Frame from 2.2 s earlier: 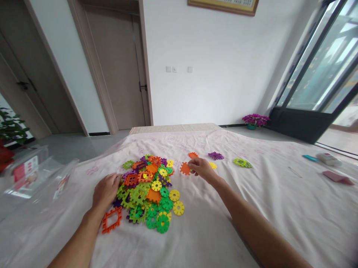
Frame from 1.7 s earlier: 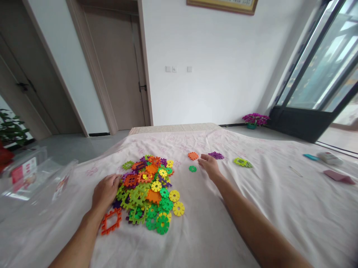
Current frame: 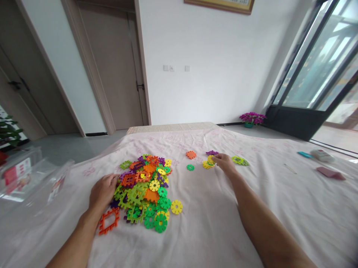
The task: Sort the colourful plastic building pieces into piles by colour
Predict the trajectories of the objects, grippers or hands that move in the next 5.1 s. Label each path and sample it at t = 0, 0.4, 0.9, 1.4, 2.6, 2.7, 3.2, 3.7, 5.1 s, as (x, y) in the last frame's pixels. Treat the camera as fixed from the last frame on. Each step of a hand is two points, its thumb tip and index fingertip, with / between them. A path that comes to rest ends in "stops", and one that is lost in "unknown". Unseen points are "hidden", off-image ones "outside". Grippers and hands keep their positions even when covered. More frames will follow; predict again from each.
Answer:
green snowflake disc: (212, 163) (211, 164) (219, 166) (220, 165) (193, 169) stops
yellow snowflake disc: (177, 207) (177, 207) (177, 207) (177, 207) (177, 207) (176, 207) (197, 165) (203, 162) (209, 164)
right hand: (213, 159)/(214, 161) (210, 157)/(212, 161) (215, 158)/(221, 163) (216, 156)/(222, 163) (182, 202)/(178, 194) (179, 211)/(176, 200) (199, 164)/(198, 164) (205, 160)/(204, 162) (167, 198)/(165, 189)

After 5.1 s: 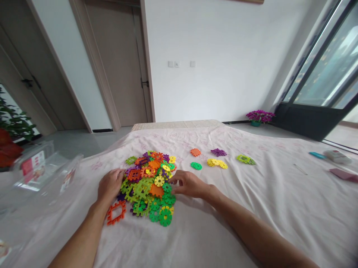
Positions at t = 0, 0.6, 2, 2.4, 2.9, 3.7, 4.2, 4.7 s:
green snowflake disc: (167, 188) (165, 189) (182, 171) (183, 168) (186, 167) (191, 165) stops
orange gear piece: (157, 191) (159, 181) (171, 177) (171, 177) (171, 177) (194, 152) stops
yellow snowflake disc: (159, 181) (165, 180) (169, 185) stops
right hand: (172, 194)/(169, 185) (169, 189)/(170, 191) (188, 170)/(186, 165) (186, 167)/(187, 172) (178, 174)/(179, 168) (199, 154)/(197, 157) (191, 163)/(188, 161) (171, 175)/(166, 166)

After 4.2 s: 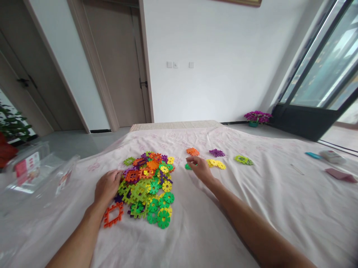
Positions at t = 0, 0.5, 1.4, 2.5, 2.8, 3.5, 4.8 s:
yellow snowflake disc: (164, 169) (164, 169) (179, 163) (207, 166) (215, 166) stops
purple gear piece: (163, 177) (163, 177) (163, 177) (163, 177) (163, 177) (168, 172) (213, 152)
right hand: (190, 163)/(187, 161) (169, 175)/(164, 167) (182, 164)/(178, 160) (202, 161)/(197, 159) (175, 181)/(172, 181) (175, 176)/(175, 177) (175, 182)/(173, 182)

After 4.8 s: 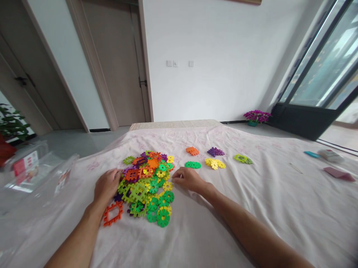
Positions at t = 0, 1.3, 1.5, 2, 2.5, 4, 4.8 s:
yellow snowflake disc: (167, 186) (214, 166) (215, 167) stops
green snowflake disc: (168, 197) (168, 197) (168, 197) (168, 197) (171, 194) (191, 164) (191, 164)
right hand: (174, 180)/(173, 181) (212, 159)/(213, 162) (213, 161)/(214, 162) (179, 183)/(177, 181) (172, 199)/(171, 193) (169, 199)/(165, 193) (168, 197)/(166, 193)

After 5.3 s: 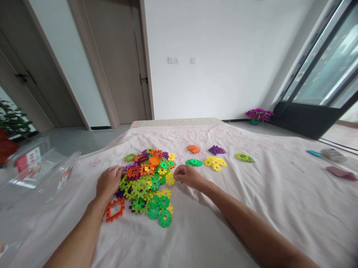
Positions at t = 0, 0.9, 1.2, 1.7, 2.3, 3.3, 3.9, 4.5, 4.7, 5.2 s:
yellow snowflake disc: (170, 179) (222, 161) (222, 163) (222, 163) (222, 163) (222, 163) (222, 163) hidden hidden hidden
yellow snowflake disc: (166, 194) (166, 194) (166, 194) (166, 193) (200, 161) (216, 164) (216, 164) hidden hidden hidden
green snowflake disc: (163, 202) (163, 202) (163, 202) (163, 202) (163, 202) (163, 202) (167, 194) (195, 164) (193, 164) (191, 167)
right hand: (177, 178)/(175, 177) (223, 159)/(220, 158) (196, 167)/(193, 167) (171, 199)/(165, 191) (202, 159)/(201, 160) (182, 181)/(180, 180) (169, 193)/(170, 188) (196, 165)/(196, 160) (195, 165)/(197, 160) (192, 164)/(190, 161)

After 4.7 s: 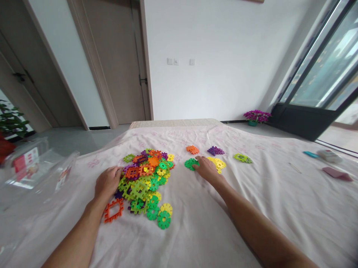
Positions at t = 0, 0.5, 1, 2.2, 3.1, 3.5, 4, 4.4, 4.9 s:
yellow snowflake disc: (166, 211) (166, 211) (165, 210) (209, 159) (211, 162) (211, 162) hidden hidden hidden
green snowflake disc: (164, 220) (164, 220) (164, 220) (164, 220) (162, 223) (164, 219) (191, 164) stops
right hand: (194, 165)/(196, 161) (191, 165)/(189, 161) (169, 212)/(162, 203) (214, 159)/(212, 157) (164, 225)/(161, 214) (164, 225)/(163, 213) (192, 163)/(191, 162) (189, 164)/(188, 165) (165, 176)/(163, 166)

